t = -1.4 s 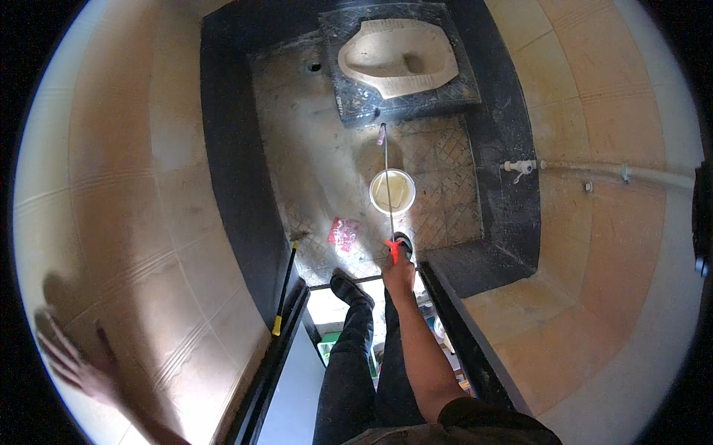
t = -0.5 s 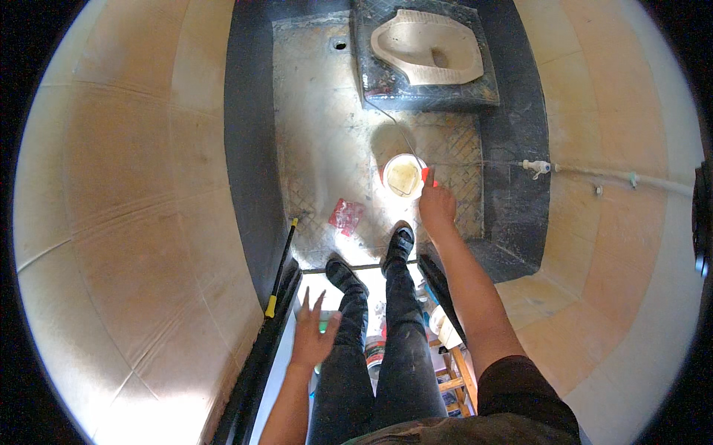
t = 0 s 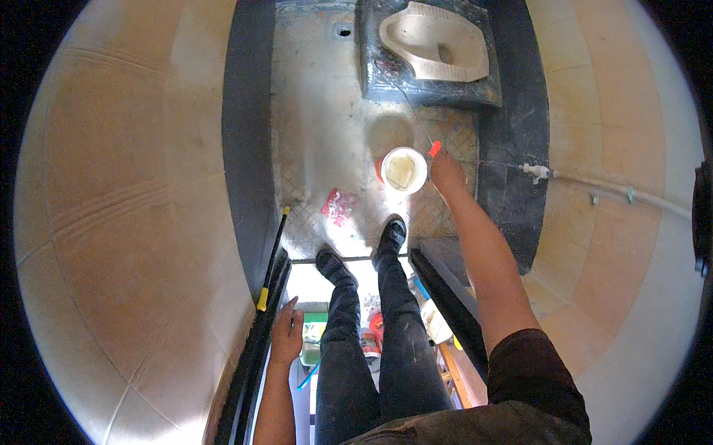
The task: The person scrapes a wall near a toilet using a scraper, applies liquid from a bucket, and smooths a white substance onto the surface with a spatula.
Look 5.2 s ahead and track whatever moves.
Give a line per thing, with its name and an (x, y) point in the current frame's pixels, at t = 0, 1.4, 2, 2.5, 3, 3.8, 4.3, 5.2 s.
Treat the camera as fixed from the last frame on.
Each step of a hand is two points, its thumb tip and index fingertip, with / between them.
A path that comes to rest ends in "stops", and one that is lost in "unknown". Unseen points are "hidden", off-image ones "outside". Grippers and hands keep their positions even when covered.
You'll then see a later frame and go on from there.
long paint roller with orange handle: (430, 142) (423, 195) (486, 259) (504, 256) (504, 256) (437, 158) (435, 152) (510, 250)
left hand: (301, 312)/(296, 299) (317, 312)/(318, 301) (330, 324)/(326, 322) (363, 314)/(357, 310) (374, 297)/(371, 296) (378, 288)/(376, 286) (358, 272)/(356, 266) (377, 284)/(374, 285)
right hand: (437, 162)/(439, 160) (423, 225)/(434, 218) (494, 259)/(498, 260) (424, 214)/(433, 210) (403, 178)/(407, 179) (437, 172)/(445, 160) (435, 165)/(437, 162) (456, 194)/(461, 194)

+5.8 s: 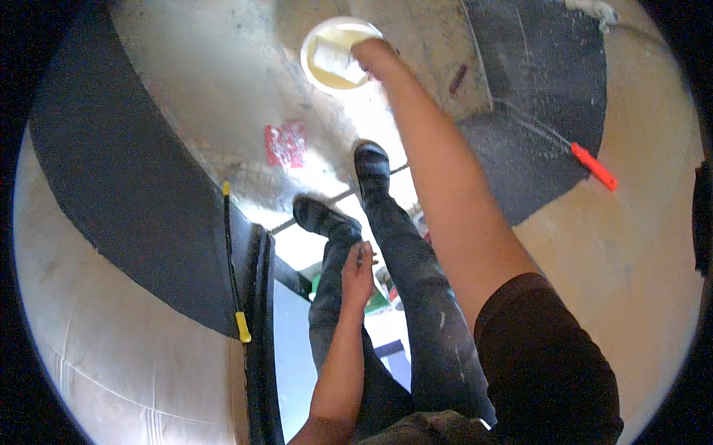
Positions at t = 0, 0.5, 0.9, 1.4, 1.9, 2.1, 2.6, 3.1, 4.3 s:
orange and white bucket: (341, 55) (341, 55) (341, 55) (341, 55) (341, 55) (349, 51) (343, 122) outside (368, 149)
clear plastic container: (338, 60) (402, 74) (420, 203) (432, 238) hidden hidden hidden (482, 288) (482, 288)
left hand: (371, 245)/(371, 244) (375, 256)/(374, 254) (364, 261)/(362, 261) (371, 262)/(368, 261) (329, 145)/(309, 137) (320, 64)/(300, 62) (301, 95)/(297, 104) unknown
right hand: (362, 53)/(365, 57) (405, 89)/(396, 84) (426, 234)/(427, 220) (417, 258)/(427, 253) (407, 114)/(415, 115) (380, 45)/(393, 47) (388, 97)/(387, 103) unknown

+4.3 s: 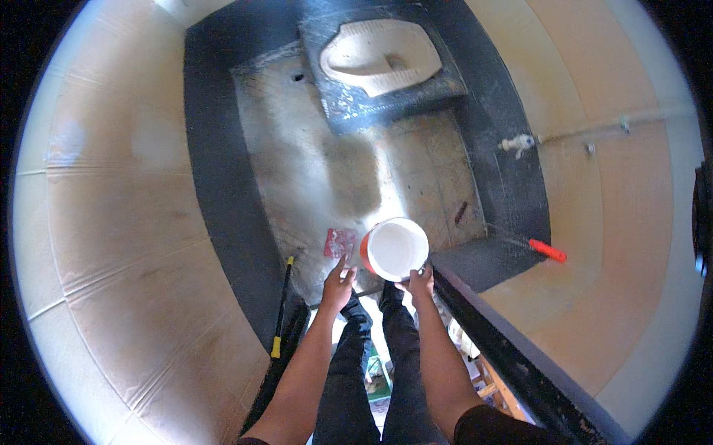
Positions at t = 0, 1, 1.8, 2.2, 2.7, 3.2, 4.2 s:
orange and white bucket: (394, 249) (453, 235) stops
red plastic scraper: (340, 244) (340, 244) (340, 244) (338, 244) (340, 244) (346, 271) (358, 279)
left hand: (355, 269)/(349, 257) (334, 335)/(335, 332) (349, 336)/(347, 333) (389, 324)/(382, 318) (383, 316)/(377, 311) (349, 285)/(354, 284) (361, 288)/(361, 287)
right hand: (412, 270)/(423, 263) (447, 247)/(438, 247) (387, 247)/(396, 236) (335, 249)/(327, 240) (340, 232)/(338, 230) (362, 286)/(355, 276) (522, 171)/(541, 177)

